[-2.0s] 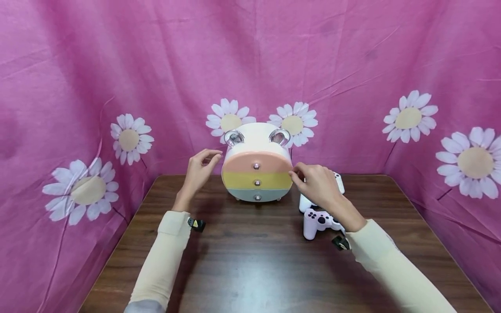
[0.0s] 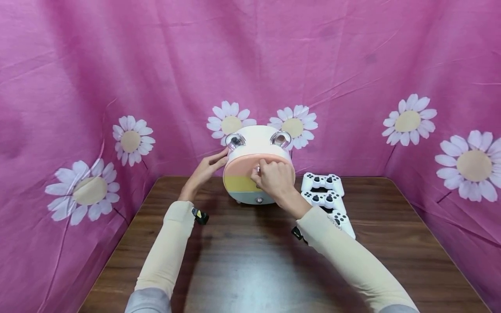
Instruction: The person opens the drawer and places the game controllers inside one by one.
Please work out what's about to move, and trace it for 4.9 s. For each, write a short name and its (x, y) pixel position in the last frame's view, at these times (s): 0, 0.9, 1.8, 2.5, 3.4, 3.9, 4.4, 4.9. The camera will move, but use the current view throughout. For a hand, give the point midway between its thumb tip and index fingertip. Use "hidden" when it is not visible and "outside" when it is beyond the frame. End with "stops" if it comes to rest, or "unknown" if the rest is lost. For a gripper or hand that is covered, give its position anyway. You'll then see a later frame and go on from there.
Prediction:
peach pink drawer: (257, 165) (257, 175) (259, 188) stops
white game controller: (339, 222) (339, 222) (339, 222) (339, 222) (339, 222) (339, 222) (339, 222) (327, 220)
right hand: (265, 171) (267, 185) (269, 203) (268, 208) (302, 195) (329, 193) (329, 213) (331, 224)

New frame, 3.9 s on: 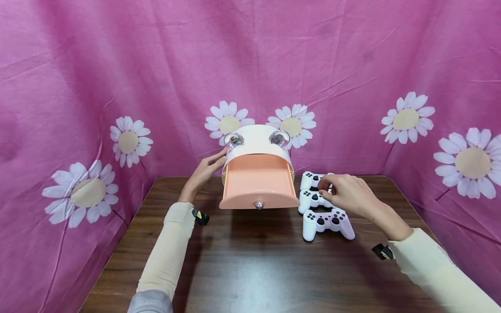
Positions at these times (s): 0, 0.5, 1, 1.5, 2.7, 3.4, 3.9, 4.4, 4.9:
white game controller: (328, 221) (328, 221) (326, 221) (326, 222) (325, 218) (330, 199) (330, 187) (327, 173) (318, 166)
right hand: (328, 192) (328, 212) (330, 223) (329, 228) (332, 221) (336, 204) (338, 192) (338, 178) (325, 169)

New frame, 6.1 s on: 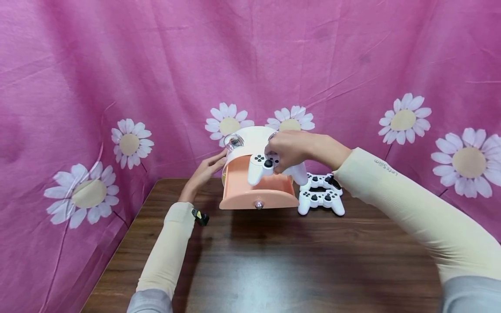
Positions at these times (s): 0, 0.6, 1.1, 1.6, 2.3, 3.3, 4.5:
white game controller: (276, 164) (262, 168) (258, 171) stops
right hand: (282, 169) (265, 171) (261, 174) (262, 174) (264, 171) (272, 183) (265, 210)

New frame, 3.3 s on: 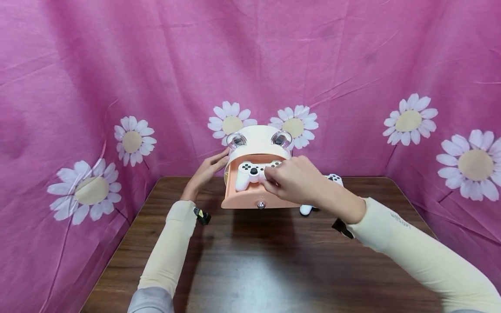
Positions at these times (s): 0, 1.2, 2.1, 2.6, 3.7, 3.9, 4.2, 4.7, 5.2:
peach pink drawer: (260, 193) (260, 194) (259, 193) (257, 183) (258, 166) stops
right hand: (275, 184) (267, 211) (266, 206) (266, 196) (266, 172) (266, 169) (266, 169) (265, 168) (270, 175)

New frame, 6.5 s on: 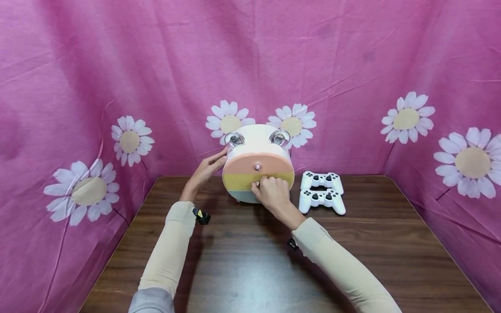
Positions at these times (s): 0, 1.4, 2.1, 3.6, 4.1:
yellow drawer: (254, 183) (255, 185) (258, 192) (259, 204) (259, 205)
right hand: (265, 187) (265, 195) (267, 206) (268, 225) (267, 225)

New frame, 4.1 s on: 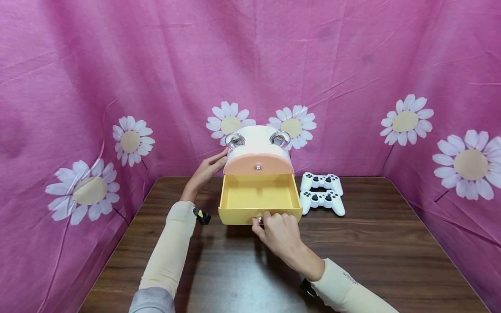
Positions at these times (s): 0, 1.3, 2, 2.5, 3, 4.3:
right hand: (267, 226) (314, 189) (326, 194) (325, 200) (324, 202) (326, 196)

